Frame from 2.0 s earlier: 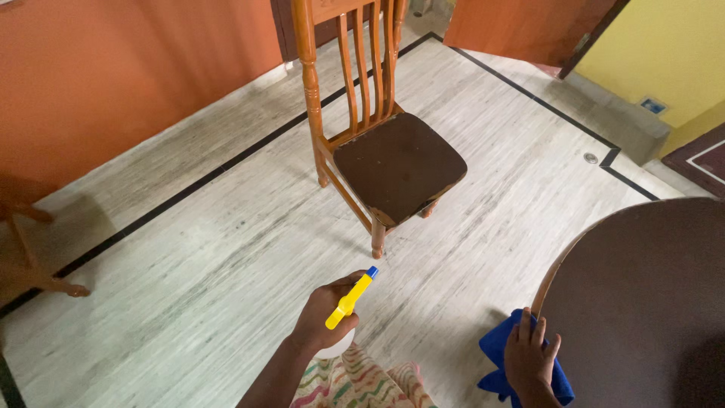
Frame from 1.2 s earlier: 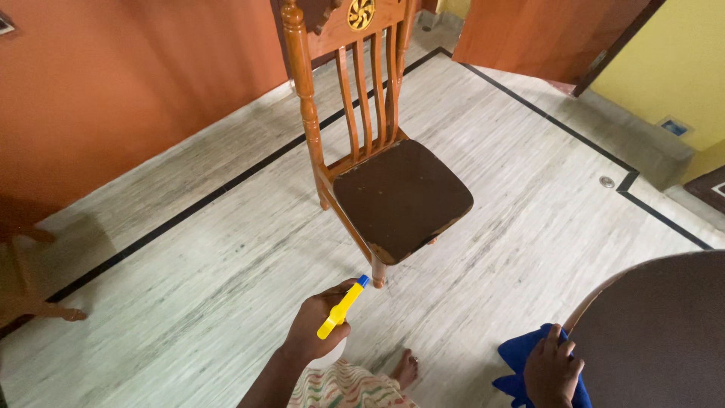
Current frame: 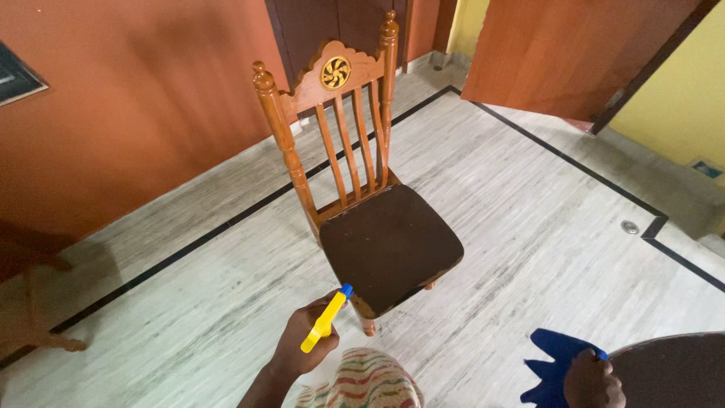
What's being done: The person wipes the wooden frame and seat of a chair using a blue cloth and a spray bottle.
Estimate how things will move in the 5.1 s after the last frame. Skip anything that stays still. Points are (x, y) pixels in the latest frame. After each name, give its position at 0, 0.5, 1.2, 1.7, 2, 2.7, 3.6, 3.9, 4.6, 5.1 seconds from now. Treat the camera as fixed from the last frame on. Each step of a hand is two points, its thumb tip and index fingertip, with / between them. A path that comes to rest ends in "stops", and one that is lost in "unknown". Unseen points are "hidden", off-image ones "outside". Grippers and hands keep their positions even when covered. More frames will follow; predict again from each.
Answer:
white spray bottle with yellow trigger head: (321, 330) (333, 291) (321, 209) (316, 169) (319, 172) (311, 166) (307, 157) (310, 152) (294, 150) (295, 145)
blue cloth: (557, 365) (513, 289) (428, 190) (375, 168) (369, 173) (326, 167) (333, 164) (330, 150) (347, 143) (348, 136)
left hand: (334, 338)/(332, 332) (344, 297)/(351, 278) (338, 195)/(329, 202) (344, 156)/(339, 157) (346, 156)/(335, 155) (330, 149)/(325, 149) (327, 141)/(328, 142) (323, 138)/(325, 133) (312, 133)/(302, 126) (317, 121)/(315, 124)
right hand: (570, 352)/(584, 353) (549, 276)/(548, 272) (461, 170)/(452, 171) (390, 156)/(384, 153) (382, 155)/(376, 154) (327, 169)/(327, 162) (337, 137)/(329, 138) (335, 132)/(328, 130) (370, 118)/(349, 101) (372, 105)/(354, 93)

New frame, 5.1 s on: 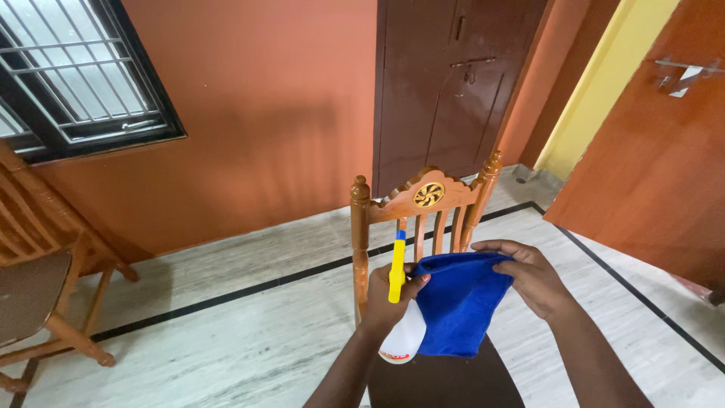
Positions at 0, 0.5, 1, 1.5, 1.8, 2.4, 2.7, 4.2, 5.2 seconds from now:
white spray bottle with yellow trigger head: (395, 295) (402, 291) (387, 293) (368, 289) (369, 287) (372, 288) (376, 291) (390, 282) (406, 287)
blue cloth: (459, 300) (450, 322) (443, 317) (438, 309) (443, 307) (446, 288) (447, 297) (445, 299) (459, 301)
left hand: (428, 276)/(423, 275) (437, 269)/(434, 267) (423, 273)/(421, 272) (401, 266)/(389, 264) (400, 264)/(391, 265) (400, 276)/(400, 280) (408, 280)/(402, 273) (418, 282)/(407, 265) (435, 292)/(421, 280)
right hand: (496, 269)/(475, 249) (469, 308)/(469, 268) (466, 282)/(453, 270) (459, 324)/(452, 296) (465, 301)/(458, 289) (478, 241)/(462, 241) (471, 259)/(471, 242) (479, 271)/(479, 260) (489, 295)/(492, 274)

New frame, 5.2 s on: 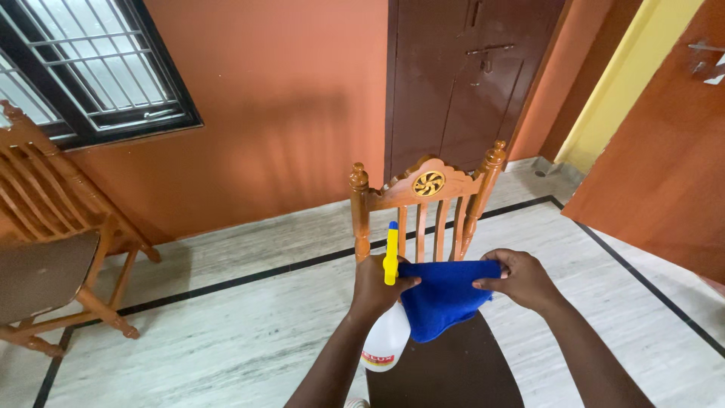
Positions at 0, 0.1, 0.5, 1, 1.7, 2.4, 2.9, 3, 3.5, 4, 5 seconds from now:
white spray bottle with yellow trigger head: (390, 277) (391, 276) (393, 271) (377, 271) (339, 255) (349, 230) (350, 223) (348, 224) (329, 247) (317, 250) (298, 263)
blue cloth: (444, 294) (445, 290) (469, 301) (449, 307) (446, 273) (436, 285) (429, 268) (428, 261) (396, 201) (368, 188) (368, 206)
left hand: (418, 283)/(406, 270) (419, 278)/(403, 266) (429, 270)/(413, 265) (407, 258)/(393, 255) (363, 237)/(359, 230) (367, 218)/(361, 212) (364, 214)/(361, 213) (361, 215)/(358, 219) (344, 230)/(334, 220) (332, 230)/(323, 223) (310, 245)/(308, 253)
right hand: (477, 289)/(482, 267) (478, 282)/(481, 265) (492, 260)/(476, 257) (461, 295)/(447, 286) (485, 253)/(466, 245) (456, 282)/(451, 277) (443, 258)/(439, 254) (441, 251)/(436, 247) (399, 195)/(405, 188) (361, 186)/(369, 157) (356, 187)/(350, 176)

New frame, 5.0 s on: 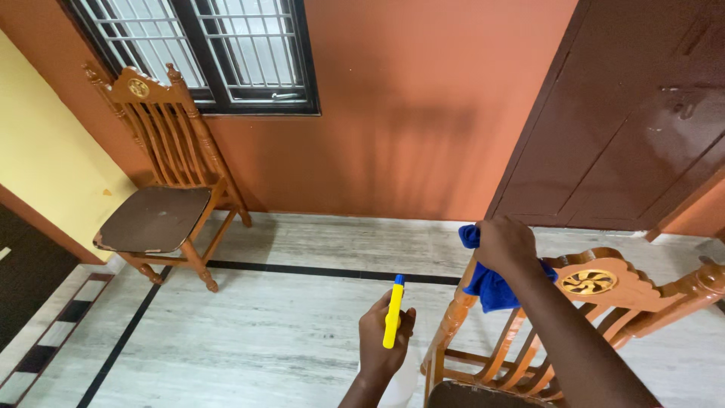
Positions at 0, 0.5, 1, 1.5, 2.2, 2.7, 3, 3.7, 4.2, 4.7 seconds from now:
white spray bottle with yellow trigger head: (392, 328) (397, 328) (396, 326) (391, 327) (395, 326) (384, 332) (387, 332) (374, 329) (374, 335) (365, 361)
blue cloth: (492, 278) (505, 278) (479, 271) (500, 261) (486, 282) (482, 278) (482, 285) (485, 291) (475, 308) (467, 298)
left hand: (411, 312)/(405, 317) (419, 311)/(414, 306) (419, 306)/(415, 316) (416, 306)/(411, 310) (418, 306)/(415, 314) (405, 315)/(402, 322) (408, 315)/(404, 310) (397, 309)/(392, 323) (397, 316)/(392, 327) (388, 339)/(383, 354)
right hand: (484, 250)/(479, 233) (488, 269)/(474, 243) (479, 236)/(484, 232) (499, 231)/(517, 240) (483, 287)/(495, 260) (473, 284)/(468, 254) (473, 299)/(467, 265) (487, 300)/(499, 269) (473, 327)/(469, 288) (460, 319)/(460, 277)

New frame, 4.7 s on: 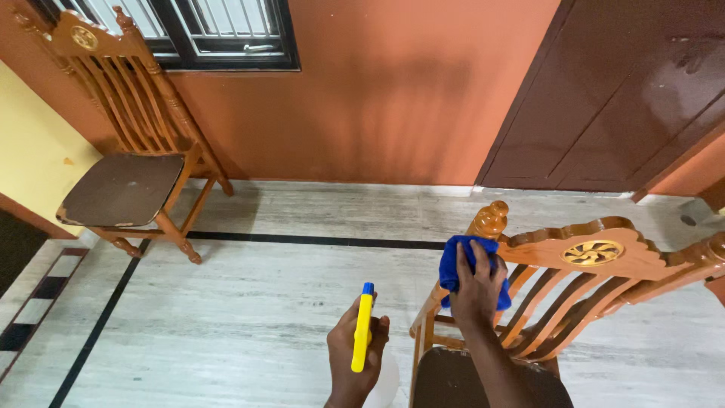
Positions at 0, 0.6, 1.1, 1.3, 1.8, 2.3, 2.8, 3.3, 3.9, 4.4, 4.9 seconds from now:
white spray bottle with yellow trigger head: (361, 342) (378, 365) (382, 369) (382, 385) (391, 406) outside outside outside outside outside (374, 361)
blue cloth: (466, 267) (460, 258) (451, 272) (452, 291) (469, 280) (458, 290) (450, 303) (443, 303) (434, 293) (452, 305) (443, 301)
left hand: (386, 318)/(381, 333) (391, 344)/(386, 347) (388, 359)/(388, 348) (383, 371)/(386, 354) (404, 391)/(406, 379) (400, 401)/(408, 388) (406, 404)/(403, 398) (398, 395)/(397, 400) (389, 407)/(388, 403) (385, 404)/(390, 396) (383, 358)/(387, 349)
right hand: (458, 289)/(459, 247) (456, 275)/(462, 234) (445, 276)/(448, 247) (446, 300)/(444, 266) (461, 286)/(482, 265) (452, 296)/(470, 271) (448, 310)/(464, 280) (442, 314)/(455, 285) (432, 303)/(436, 275) (457, 316)/(460, 288) (444, 316)/(454, 284)

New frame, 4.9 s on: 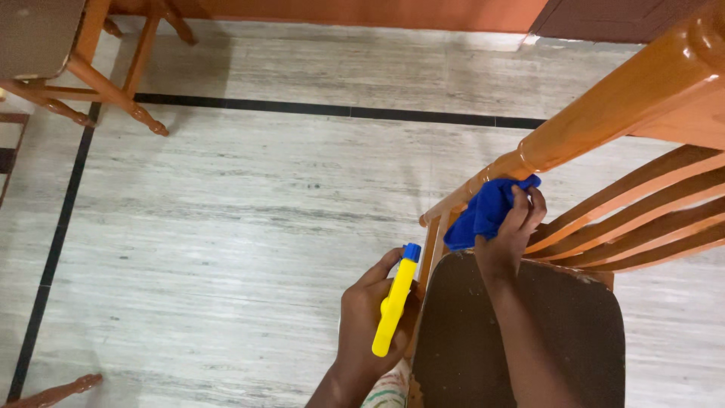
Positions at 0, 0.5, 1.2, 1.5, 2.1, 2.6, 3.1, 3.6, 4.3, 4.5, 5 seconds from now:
white spray bottle with yellow trigger head: (392, 308) (384, 307) (376, 309) (377, 305) (378, 306) (378, 306) (386, 305) (390, 308) (389, 320) stops
blue cloth: (487, 211) (484, 212) (476, 218) (478, 197) (466, 192) (463, 206) (475, 213) (475, 216) (464, 227) (459, 215) (463, 218)
left hand: (406, 305)/(413, 291) (395, 313)/(407, 293) (395, 298)/(398, 290) (397, 286)/(398, 284) (398, 283)/(399, 283) (395, 287)/(397, 285) (407, 278)/(407, 282) (408, 292)/(409, 290) (406, 304)/(408, 296) stops
right hand: (484, 230)/(513, 188) (490, 210)/(523, 185) (481, 217)/(501, 189) (484, 197)/(507, 172) (471, 198)/(477, 166) (460, 223)/(467, 188) (476, 214)/(503, 184) (480, 214)/(496, 187) (464, 229)/(473, 211) (446, 223)/(454, 206) (446, 225)/(438, 205)

